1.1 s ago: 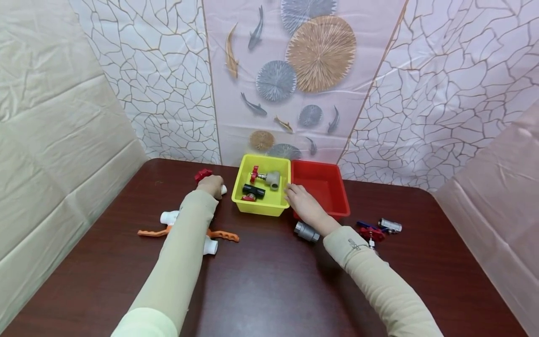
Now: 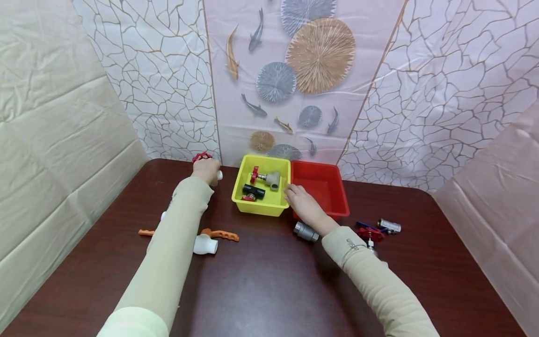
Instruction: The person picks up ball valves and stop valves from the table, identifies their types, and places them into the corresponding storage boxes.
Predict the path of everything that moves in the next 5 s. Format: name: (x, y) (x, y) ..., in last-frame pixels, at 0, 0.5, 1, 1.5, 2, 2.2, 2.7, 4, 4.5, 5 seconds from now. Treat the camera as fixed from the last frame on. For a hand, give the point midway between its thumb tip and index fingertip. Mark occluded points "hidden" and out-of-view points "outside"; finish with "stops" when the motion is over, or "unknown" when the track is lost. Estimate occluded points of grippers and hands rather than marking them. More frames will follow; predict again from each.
white stop valve with red handwheel: (207, 168) (216, 162) (224, 159) (241, 164) (252, 170) (257, 173) (265, 180) (272, 188) stops
left hand: (221, 177) (229, 172) (237, 171) (254, 176) (266, 184) (270, 187) (276, 193) (282, 199) stops

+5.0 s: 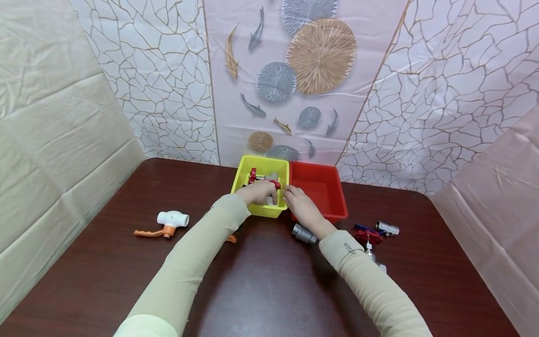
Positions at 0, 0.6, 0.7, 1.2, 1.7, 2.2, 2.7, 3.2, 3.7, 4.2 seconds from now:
left hand: (278, 202) (282, 203) (282, 202) (283, 203) (281, 202) (281, 199) (279, 198) (268, 193) (259, 189) (249, 181)

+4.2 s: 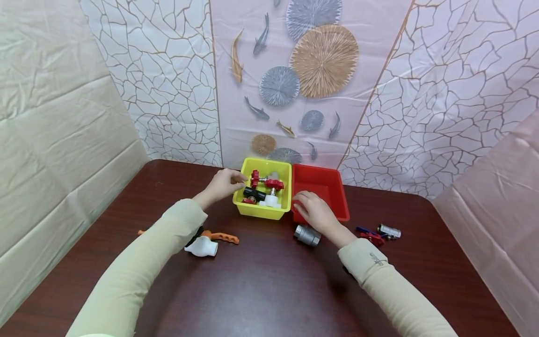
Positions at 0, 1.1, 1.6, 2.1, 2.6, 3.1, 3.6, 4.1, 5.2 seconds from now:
steel stop valve with red handwheel: (371, 242) (371, 242) (371, 242) (371, 242) (371, 252) (371, 252) (367, 251) (365, 250) (368, 243)
left hand: (252, 183) (239, 182) (237, 184) (240, 183) (242, 184) stops
right hand: (298, 204) (325, 212) (342, 229) (356, 247) (363, 258) (362, 263) (360, 268) (360, 267) (368, 260)

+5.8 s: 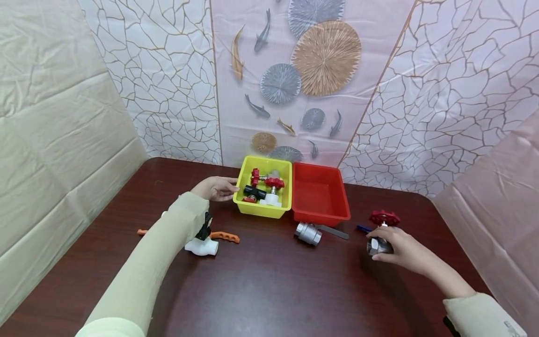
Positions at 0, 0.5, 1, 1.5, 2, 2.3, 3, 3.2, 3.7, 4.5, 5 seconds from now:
steel stop valve with red handwheel: (382, 235) (380, 221) (368, 209) (348, 200) (333, 193) (325, 189) (303, 181) (296, 180) (286, 179) (269, 183) (264, 184)
right hand: (374, 246) (375, 231) (363, 220) (345, 209) (331, 204) (322, 201) (300, 193) (294, 193) (283, 191) (266, 193) (263, 194)

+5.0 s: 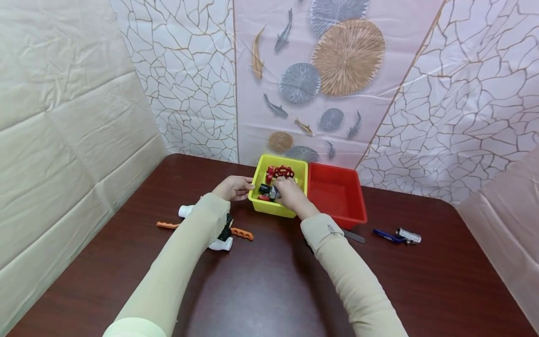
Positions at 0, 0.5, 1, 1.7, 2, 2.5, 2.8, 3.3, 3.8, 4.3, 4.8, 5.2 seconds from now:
right hand: (279, 194) (276, 193) (275, 192) (275, 191) (275, 190) (277, 192) (279, 192) (283, 191) (292, 188) (312, 186) (333, 187) (348, 185)

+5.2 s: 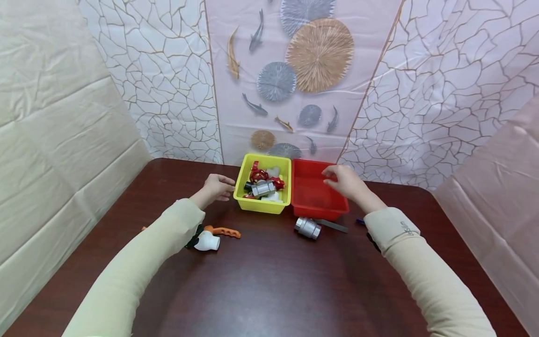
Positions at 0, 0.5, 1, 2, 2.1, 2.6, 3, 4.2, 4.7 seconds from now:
left hand: (240, 186) (231, 187) (225, 197) (229, 217) (229, 221) (224, 236) (221, 243) stops
right hand: (329, 178) (351, 185) (354, 190) (353, 197) stops

